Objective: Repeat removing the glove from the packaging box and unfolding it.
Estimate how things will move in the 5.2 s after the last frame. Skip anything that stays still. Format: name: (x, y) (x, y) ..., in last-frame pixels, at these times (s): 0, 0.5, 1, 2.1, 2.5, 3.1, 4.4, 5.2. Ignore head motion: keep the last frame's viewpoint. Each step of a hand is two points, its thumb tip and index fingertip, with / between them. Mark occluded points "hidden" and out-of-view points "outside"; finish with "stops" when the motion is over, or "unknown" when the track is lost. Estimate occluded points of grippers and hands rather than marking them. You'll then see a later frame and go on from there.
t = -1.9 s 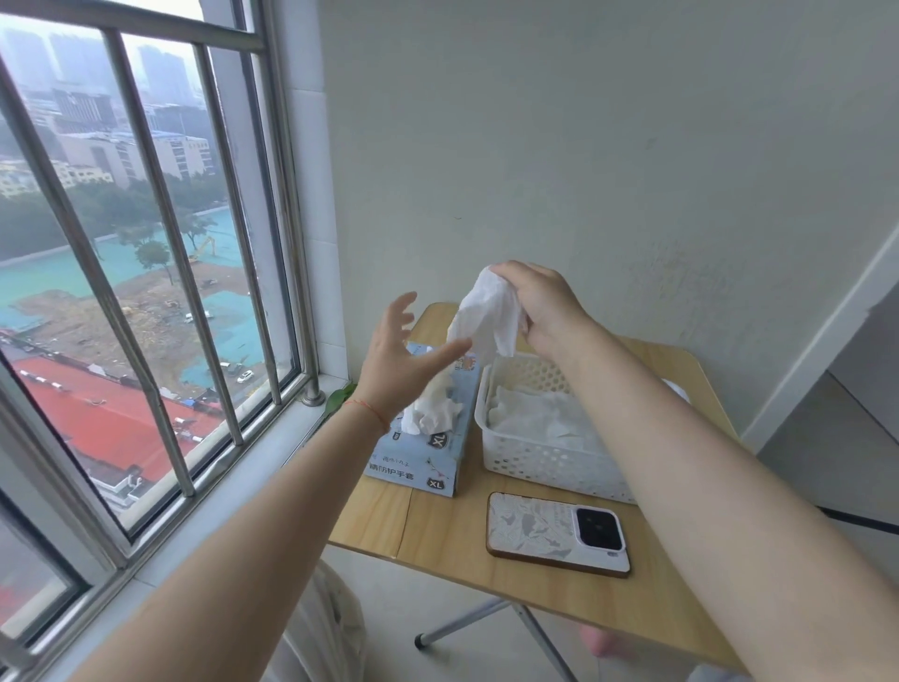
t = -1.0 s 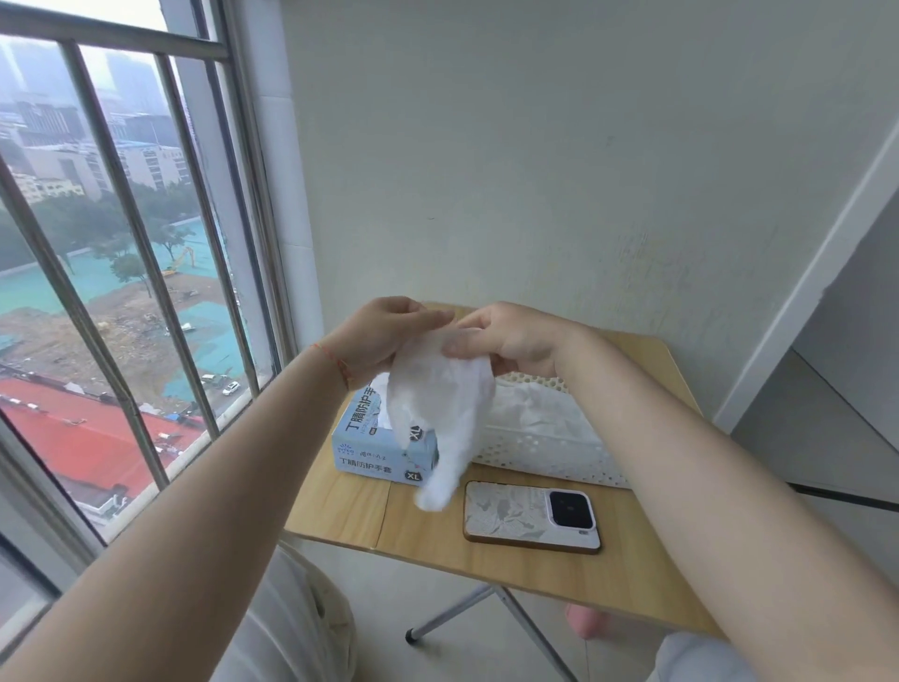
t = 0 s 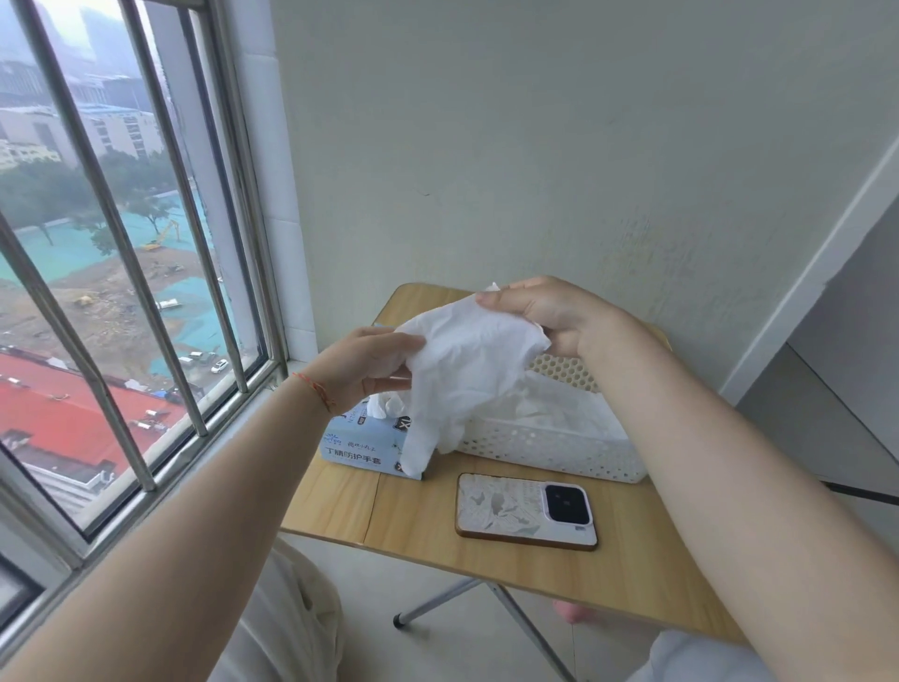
white disposable glove: (464, 363) (490, 369) (580, 394) (566, 397) stops
white disposable glove: (385, 408) (385, 408) (385, 408) (385, 408) (399, 379) (410, 286) (469, 381) (471, 375)
left hand: (427, 347)/(430, 352) (467, 336)/(461, 345) (533, 348)/(538, 339) (525, 350)/(514, 332) (378, 340)/(371, 358) (379, 263)/(385, 255) (472, 328)/(474, 330) (450, 363)/(439, 362)
right hand: (475, 303)/(477, 314) (525, 346)/(537, 357) (614, 373)/(613, 372) (593, 348)/(588, 353) (441, 329)/(421, 333) (447, 257)/(424, 271) (451, 299)/(464, 307) (499, 279)/(506, 297)

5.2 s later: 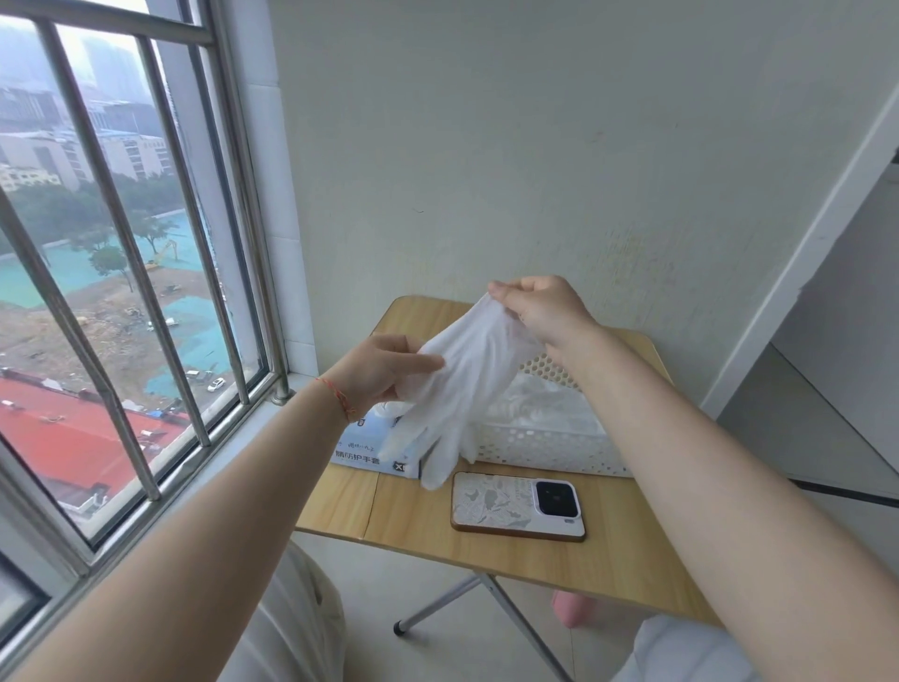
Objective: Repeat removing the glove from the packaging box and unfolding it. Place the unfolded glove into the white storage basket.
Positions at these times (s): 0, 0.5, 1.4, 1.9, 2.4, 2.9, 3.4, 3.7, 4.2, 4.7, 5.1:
white disposable glove: (464, 377) (458, 371) (544, 402) (564, 410) (500, 406) stops
white disposable glove: (400, 386) (400, 386) (400, 386) (400, 386) (400, 386) (387, 381) (391, 382) (395, 362) (394, 334) (408, 316) (442, 343)
left hand: (444, 366)/(433, 365) (431, 357)/(435, 364) (519, 356)/(524, 337) (558, 421)/(541, 374) (400, 343)/(388, 345) (381, 335)/(385, 343) (375, 341)/(374, 351) (369, 337)/(373, 340) (368, 342)/(358, 355) (409, 263)/(399, 276) (448, 321)/(446, 330)
right hand: (488, 287)/(494, 304) (486, 272)/(488, 288) (627, 375)/(626, 355) (633, 385)/(614, 371) (456, 343)/(460, 355) (399, 345)/(387, 342) (380, 367)/(397, 361) (409, 324)/(411, 331) (422, 267)/(427, 290) (404, 297)/(412, 289) (440, 302)/(445, 316)

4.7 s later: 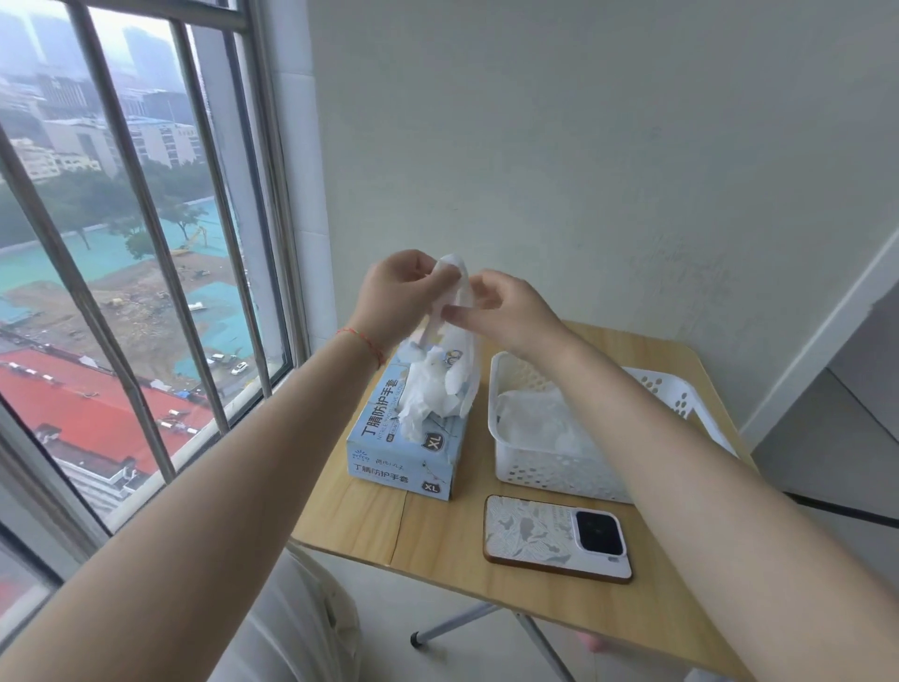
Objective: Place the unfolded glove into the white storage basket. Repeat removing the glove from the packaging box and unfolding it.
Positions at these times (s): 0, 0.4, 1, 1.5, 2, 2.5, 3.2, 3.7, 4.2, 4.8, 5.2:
white disposable glove: (449, 330) (489, 363) (482, 428) (489, 431) (523, 422) (520, 392) (632, 424) (654, 430) (545, 430) stops
white disposable glove: (426, 402) (426, 402) (426, 402) (426, 402) (426, 402) (426, 402) (426, 402) (426, 402) (438, 394) (439, 355) (462, 323)
left hand: (451, 270)/(440, 284) (492, 336)/(487, 345) (500, 339)/(492, 341) (500, 349)/(489, 352) (495, 383)/(497, 392) (481, 369)/(465, 383) (561, 353)/(565, 343) (604, 446)/(584, 392) (415, 365)/(421, 361) (411, 370)/(409, 365) (413, 342)/(413, 345)
right hand: (444, 307)/(452, 297) (482, 312)/(485, 327) (488, 371)/(477, 365) (488, 379)/(484, 382) (511, 340)/(513, 345) (537, 316)/(540, 328) (661, 389)/(667, 383) (684, 412)/(665, 383) (457, 358)/(474, 377) (448, 299)/(454, 312) (503, 274)/(513, 295)

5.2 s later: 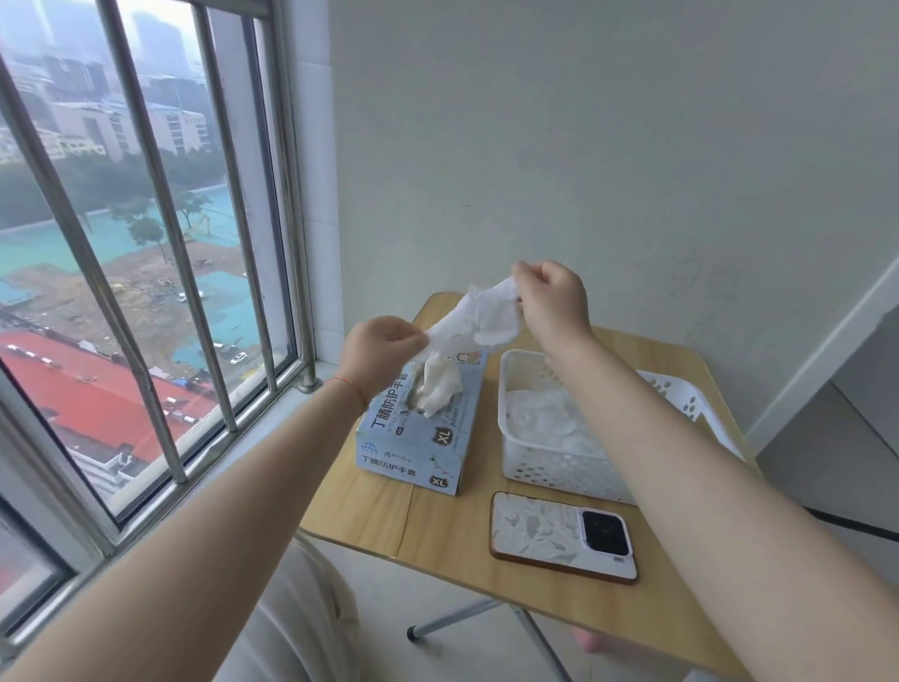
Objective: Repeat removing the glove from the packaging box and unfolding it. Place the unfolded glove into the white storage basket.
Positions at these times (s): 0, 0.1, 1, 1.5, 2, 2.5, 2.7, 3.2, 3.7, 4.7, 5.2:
white disposable glove: (475, 318) (476, 324) (478, 371) (474, 409) (506, 377) (553, 402) (579, 412) (612, 428) (570, 422) stops
left hand: (423, 336)/(423, 339) (416, 318)/(420, 325) (465, 350)/(454, 357) (496, 350)/(495, 347) (466, 350)/(460, 360) (547, 348)/(535, 362) (588, 350)/(562, 352) (606, 436)/(589, 394) (503, 352)/(520, 342) (457, 395)/(430, 348) (457, 422)/(424, 344)
right hand: (517, 271)/(527, 292) (531, 285)/(554, 294) (501, 307)/(509, 310) (492, 329)/(505, 340) (529, 301)/(546, 318) (619, 353)/(640, 372) (655, 376)/(660, 385) (697, 415)/(685, 378) (615, 372)/(606, 363) (451, 338)/(452, 340) (458, 349)/(460, 357)

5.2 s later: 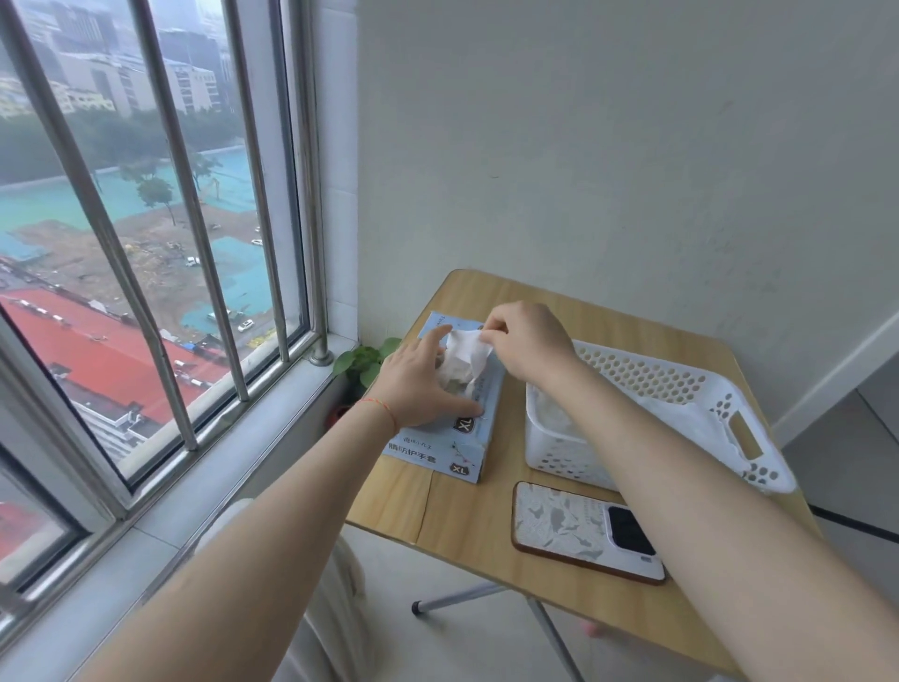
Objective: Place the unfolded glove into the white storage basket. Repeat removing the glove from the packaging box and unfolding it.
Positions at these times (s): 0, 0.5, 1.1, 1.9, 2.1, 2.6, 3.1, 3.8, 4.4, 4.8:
white disposable glove: (465, 357) (490, 348) (505, 328) (573, 375) (635, 381) (597, 373) (517, 356) (638, 417) (634, 421) (587, 411)
white disposable glove: hidden hidden (469, 367) (469, 367) (469, 367) (469, 367) (469, 367) (469, 367) (469, 367) (493, 369)
left hand: (481, 407)/(449, 323) (477, 352)/(459, 325) (446, 273)/(464, 275) (504, 326)/(552, 305) (611, 309)/(613, 296) (563, 356)/(549, 375) (503, 299)/(500, 303) (646, 354)/(636, 343) (640, 372)/(621, 353) (497, 347)/(490, 353)
right hand: (486, 330)/(488, 339) (508, 274)/(506, 290) (562, 251)/(562, 274) (601, 306)/(575, 325) (621, 278)/(601, 300) (624, 282)/(661, 279) (590, 304)/(591, 308) (728, 398)/(709, 381) (719, 396)/(704, 376) (560, 339)/(549, 343)

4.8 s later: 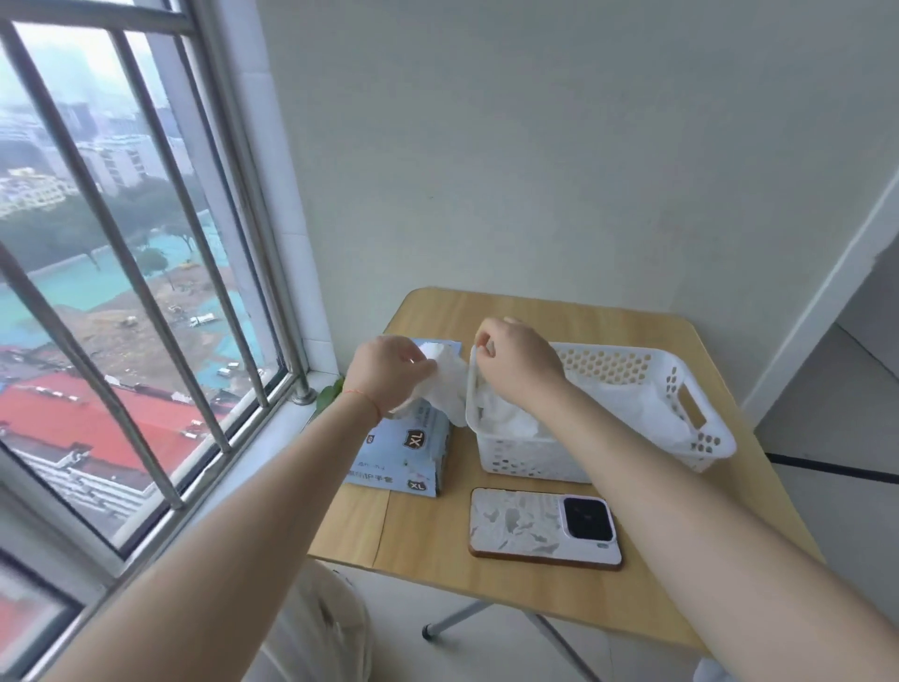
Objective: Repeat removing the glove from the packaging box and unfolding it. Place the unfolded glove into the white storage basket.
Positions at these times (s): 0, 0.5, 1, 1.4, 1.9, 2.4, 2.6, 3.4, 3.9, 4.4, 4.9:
white disposable glove: (440, 382) (399, 372) (411, 348) (402, 316) (459, 367) (522, 342) (506, 346) (559, 401) (599, 411) (614, 415) (614, 415)
white disposable glove: hidden hidden hidden (413, 386) (413, 386) (413, 386) (413, 386) (413, 386) (413, 386) (437, 379) (416, 346)
left hand: (432, 361)/(426, 368) (378, 325)/(375, 335) (372, 352)/(372, 358) (344, 271)/(345, 292) (421, 300)/(452, 309) (506, 330)/(480, 339) (495, 328)/(485, 338) (523, 329)/(529, 324) (571, 436)/(567, 382) (428, 352)/(429, 348) (379, 333)/(392, 355)
right hand: (489, 344)/(481, 349) (412, 341)/(413, 352) (420, 277)/(417, 290) (450, 274)/(454, 280) (420, 336)/(444, 321) (537, 247)/(563, 254) (560, 245)/(580, 252) (654, 366)/(656, 359) (679, 396)/(662, 368) (487, 345)/(488, 354) (436, 306)/(436, 307)

